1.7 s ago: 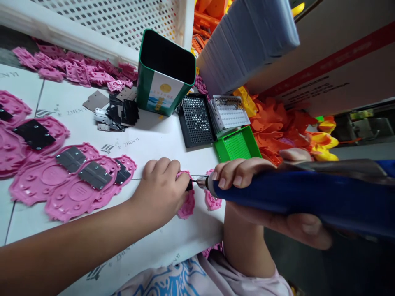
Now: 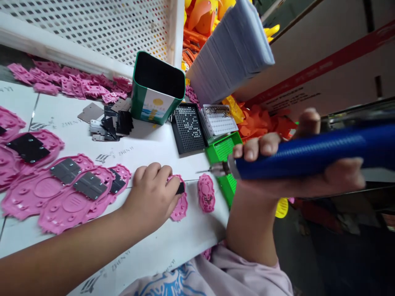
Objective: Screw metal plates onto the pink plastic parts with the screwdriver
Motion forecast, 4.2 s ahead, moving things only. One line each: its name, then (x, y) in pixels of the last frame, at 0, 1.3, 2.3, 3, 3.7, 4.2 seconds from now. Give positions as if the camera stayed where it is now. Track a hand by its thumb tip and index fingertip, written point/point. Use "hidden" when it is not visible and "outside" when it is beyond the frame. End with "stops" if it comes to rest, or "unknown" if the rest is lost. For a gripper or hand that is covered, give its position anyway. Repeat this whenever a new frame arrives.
blue electric screwdriver: (309, 155) hidden outside (358, 170) (349, 167) (354, 166)
pink plastic part: (206, 193) (206, 193) (206, 193) (184, 193) (213, 212) (213, 212)
left hand: (177, 191)/(174, 186) (180, 194)/(174, 188) (162, 217)/(168, 195) (165, 243)/(178, 203) (120, 126)/(122, 115) (120, 127)/(121, 106)

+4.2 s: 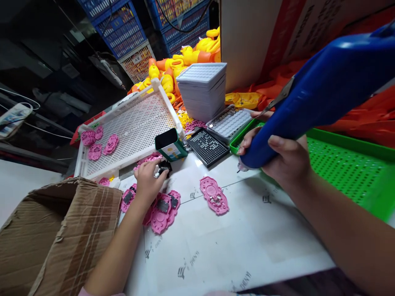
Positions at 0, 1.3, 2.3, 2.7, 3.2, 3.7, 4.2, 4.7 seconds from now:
blue electric screwdriver: (312, 97) (321, 94) (316, 97) (307, 104) (301, 104) (298, 109) (257, 140) (256, 143)
pink plastic part: (214, 196) (220, 192) (217, 187) (217, 187) (215, 188) stops
black metal plate: (162, 171) (215, 196) (217, 198) stops
left hand: (165, 170)/(162, 161) (207, 199)/(218, 188) (216, 200)/(221, 198) (217, 201)/(221, 198) (214, 201)/(221, 201) (213, 201)/(220, 200) (213, 200)/(222, 199) (214, 201)/(221, 196)
right hand: (262, 138)/(258, 126) (270, 135)/(259, 132) (267, 136)/(258, 135) (267, 136)/(256, 132) (267, 138)/(256, 122) (267, 137)/(255, 116) (257, 141)/(241, 121) (282, 123)/(247, 121)

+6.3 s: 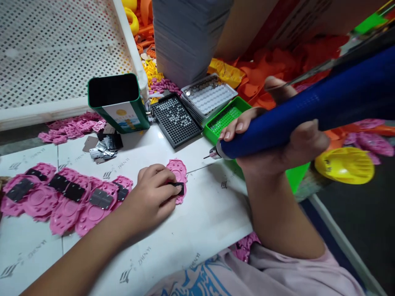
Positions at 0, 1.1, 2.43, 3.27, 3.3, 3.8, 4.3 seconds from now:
blue electric screwdriver: (305, 111) outside (240, 155) (222, 165) (220, 168) (220, 185) hidden
left hand: (175, 192)/(181, 193) (175, 191)/(177, 196) (177, 192)/(175, 198) (176, 193)/(179, 197) (176, 193)/(179, 197) (178, 199)/(176, 196) (178, 199)/(176, 197)
right hand: (318, 115)/(273, 81) (228, 41)/(216, 63) (267, 173)/(230, 119) (253, 199)/(217, 128) (247, 202)/(214, 130) (203, 148)/(190, 184) unknown

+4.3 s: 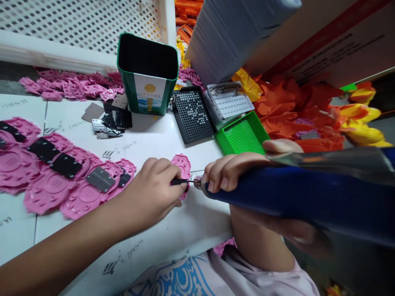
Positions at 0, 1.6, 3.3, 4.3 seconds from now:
blue electric screwdriver: hidden (369, 61) hidden (343, 36)
pink plastic part: (181, 173) (186, 190) (186, 187) (185, 199)
black metal plate: (180, 184) (190, 191) stops
left hand: (182, 194)/(179, 192) (179, 196)/(191, 191) (182, 196)/(185, 192) (182, 223)/(195, 191)

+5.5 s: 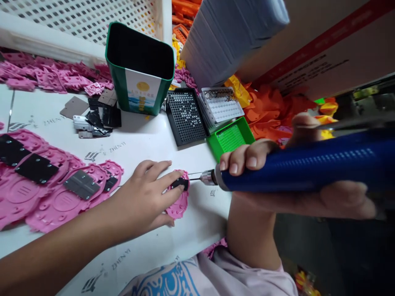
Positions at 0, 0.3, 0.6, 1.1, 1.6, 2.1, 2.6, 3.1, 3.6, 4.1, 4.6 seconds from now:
blue electric screwdriver: (305, 166) (280, 168) (277, 169) (271, 177) (270, 183) (364, 51) (342, 43) (340, 79) (293, 174) (278, 172) (276, 191)

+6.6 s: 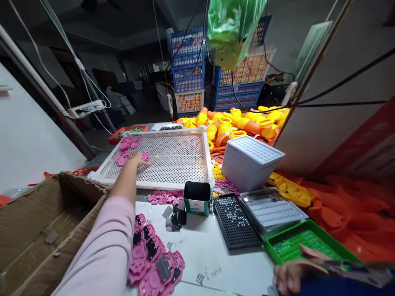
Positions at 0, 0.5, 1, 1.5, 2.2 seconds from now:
pink plastic part: (144, 156) (160, 177) (186, 212) (235, 278) outside
pink plastic part: (144, 158) (158, 177) (185, 214) outside outside

